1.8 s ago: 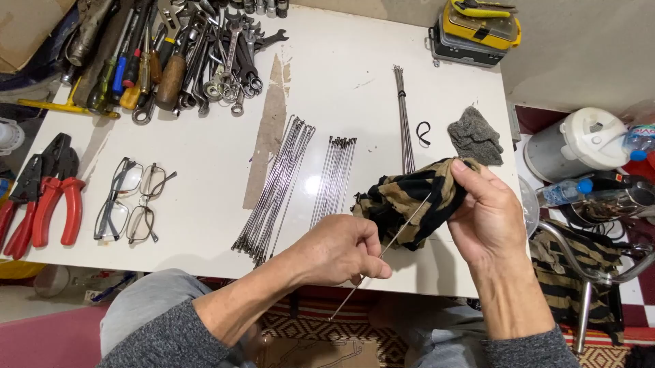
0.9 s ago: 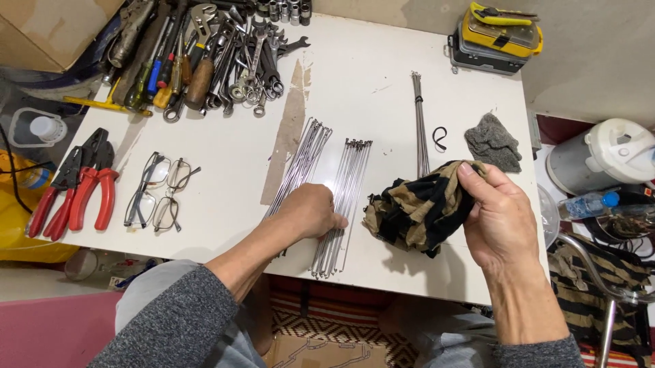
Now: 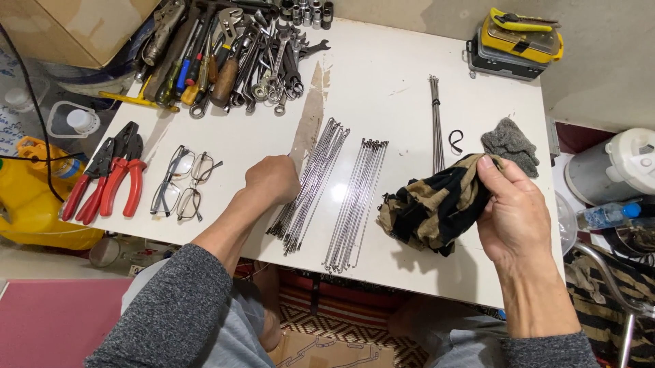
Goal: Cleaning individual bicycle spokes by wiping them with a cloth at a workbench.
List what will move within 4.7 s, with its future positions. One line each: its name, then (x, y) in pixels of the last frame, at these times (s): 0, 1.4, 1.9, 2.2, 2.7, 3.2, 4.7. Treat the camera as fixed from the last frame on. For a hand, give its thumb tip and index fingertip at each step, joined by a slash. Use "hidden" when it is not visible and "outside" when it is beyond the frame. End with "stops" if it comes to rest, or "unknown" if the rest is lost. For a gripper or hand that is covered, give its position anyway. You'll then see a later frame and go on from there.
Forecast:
black and tan striped cloth: (437, 206) (433, 203) (419, 210) (439, 201) (423, 208) (453, 203) (418, 220)
steel bicycle spoke: hidden (378, 144) (443, 165) (434, 189) (430, 182) (441, 198) (435, 185)
left hand: (283, 184)/(286, 183) (366, 174)/(365, 172) (400, 199)/(405, 201) (398, 212)/(404, 213) (401, 209)/(402, 204) (405, 225)/(405, 219) (402, 216)/(404, 210)
right hand: (479, 160)/(476, 158) (481, 162)/(477, 160) (417, 179)/(418, 173) (482, 159)/(482, 156) (433, 173)/(434, 170) (504, 161)/(501, 163) (417, 194)/(419, 194)

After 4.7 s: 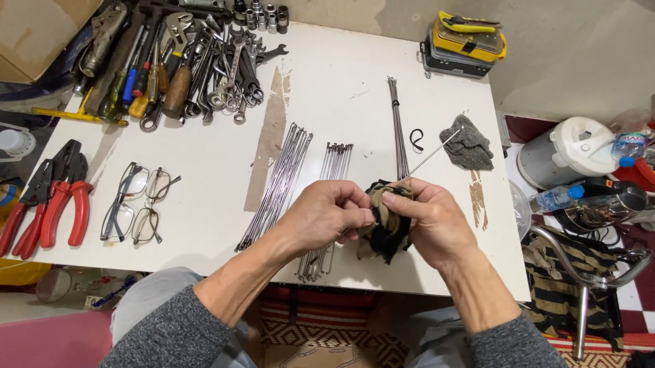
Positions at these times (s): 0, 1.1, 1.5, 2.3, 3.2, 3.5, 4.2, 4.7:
black and tan striped cloth: (386, 220) (406, 203) (412, 199) (419, 202) (421, 202) (422, 203) (413, 205) (401, 215)
steel bicycle spoke: (399, 184) (397, 206) (400, 209) (404, 219) (407, 214) (410, 209) (410, 203) (411, 193)
left hand: (370, 217)/(372, 211) (376, 226)/(383, 226) (380, 238)/(379, 232) (382, 248)/(382, 247) (374, 240)/(382, 244) (367, 243)/(370, 240) (376, 234)/(384, 235) (379, 237)/(382, 231)
right hand: (383, 194)/(385, 194) (434, 167)/(435, 168) (451, 164)/(450, 168) (466, 163)/(462, 163) (475, 162)/(476, 169) (475, 165)/(477, 173) (453, 171)/(453, 170) (418, 184)/(418, 182)

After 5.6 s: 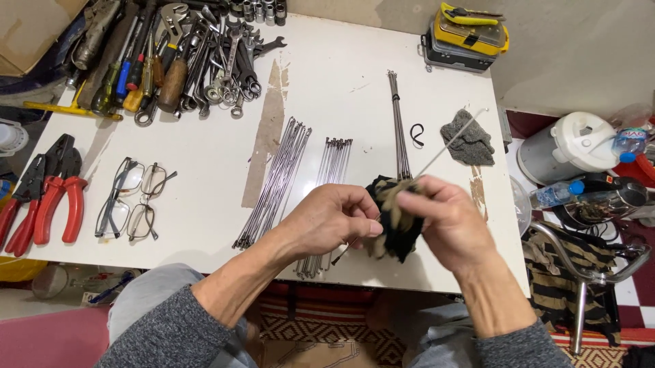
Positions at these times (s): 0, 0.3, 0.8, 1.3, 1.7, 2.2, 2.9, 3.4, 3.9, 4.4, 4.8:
black and tan striped cloth: (395, 217) (409, 204) (397, 217) (396, 229) (401, 234) (394, 210) (432, 196) (396, 216) (428, 199) (426, 201) (422, 201)
steel bicycle spoke: (409, 185) (413, 200) (407, 196) (405, 259) (430, 238) (430, 174) (417, 204) (404, 186) (403, 222) (400, 225) (400, 233)
left hand: (382, 232)/(379, 225) (383, 242)/(383, 237) (387, 246)/(387, 240) (381, 193)/(401, 184) (369, 210)/(374, 212) (377, 206)/(386, 203) (385, 225)/(385, 235) (382, 217)/(381, 215) (383, 237)/(391, 241) (384, 252)/(372, 247) (384, 254)/(388, 262)
right hand: (397, 194)/(398, 193) (441, 173)/(441, 170) (405, 192)/(405, 190) (391, 224)/(389, 218) (403, 211)/(402, 212) (410, 182)/(409, 180) (486, 155)/(485, 156) (396, 186)/(399, 192) (482, 154)/(475, 166) (472, 159)/(468, 163) (465, 159)/(466, 166)

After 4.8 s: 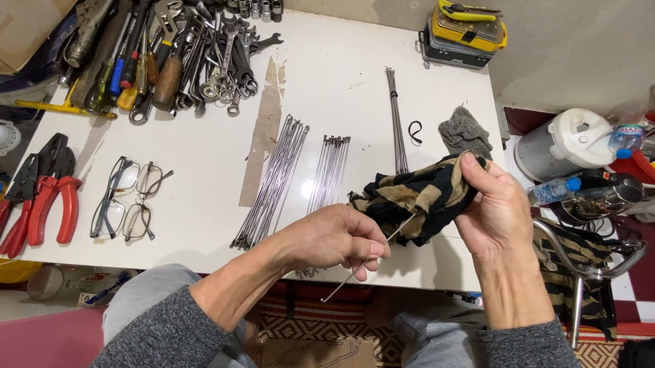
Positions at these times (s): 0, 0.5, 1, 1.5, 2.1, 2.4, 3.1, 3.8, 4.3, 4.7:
black and tan striped cloth: (420, 198) (403, 203) (410, 197) (417, 196) (414, 195) (415, 196) (414, 196) (399, 206) (410, 196) (410, 201)
steel bicycle spoke: (397, 231) (393, 206) (390, 216) (394, 229) (395, 233) (394, 224) (394, 237) (388, 221) (383, 226) (384, 242)
left hand: (381, 252)/(386, 260) (386, 235)/(378, 224) (377, 234)/(384, 234) (388, 260)/(384, 252) (388, 253)/(390, 252) (385, 250)/(376, 240) (388, 257)/(389, 260) (386, 240)/(381, 241) (373, 244)/(378, 243) (376, 258)/(381, 261)
right hand: (462, 156)/(463, 163) (428, 175)/(425, 170) (445, 167)/(447, 161) (458, 157)/(466, 166) (463, 161)/(458, 156) (464, 163)/(462, 158) (462, 164)/(462, 159) (421, 178)/(418, 174) (451, 165)/(450, 161) (455, 170)/(454, 166)

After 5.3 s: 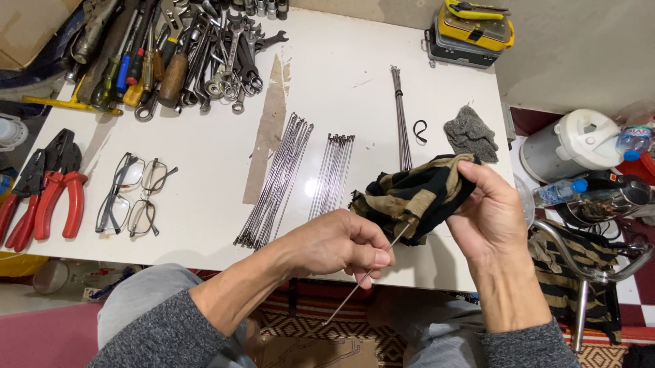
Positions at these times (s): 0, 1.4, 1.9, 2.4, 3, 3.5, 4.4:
black and tan striped cloth: (414, 198) (413, 203) (415, 199) (410, 198) (402, 195) (425, 197) (415, 199)
steel bicycle spoke: (391, 245) (342, 202) (342, 202) hidden hidden hidden hidden
left hand: (390, 264)/(391, 266) (341, 214)/(337, 205) unknown
right hand: (460, 168)/(461, 163) (455, 165)/(460, 157) (452, 164)/(459, 156) (448, 159)/(454, 154) (442, 179)/(437, 154) (464, 170)/(466, 164) (458, 170)/(454, 158)

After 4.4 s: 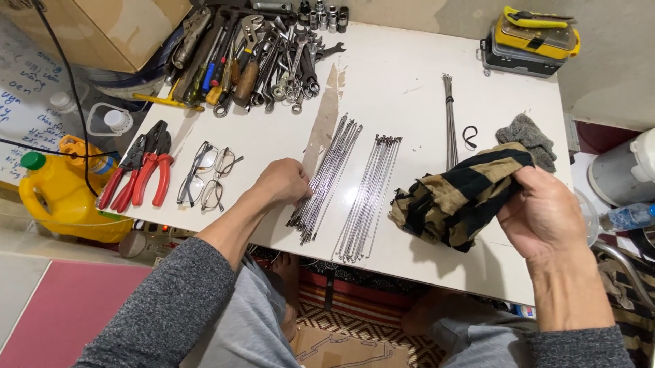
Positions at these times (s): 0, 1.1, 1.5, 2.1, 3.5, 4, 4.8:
black and tan striped cloth: (458, 197) (459, 192) (456, 193) (466, 194) (433, 206) (467, 193) (466, 195)
steel bicycle spoke: (319, 172) (445, 197) (453, 180) (453, 188) (457, 167) (452, 187) (451, 189)
left hand: (313, 192)/(307, 189) (395, 233)/(398, 230) (394, 218)/(398, 212) (388, 222)/(395, 223) (396, 214)/(397, 205) (397, 219)/(400, 212) (397, 223)/(400, 215)
right hand: (506, 170)/(502, 158) (500, 160)/(497, 146) (489, 161)/(487, 147) (513, 167)/(518, 146) (439, 190)/(438, 175) (505, 164)/(517, 146) (509, 168)/(515, 149)

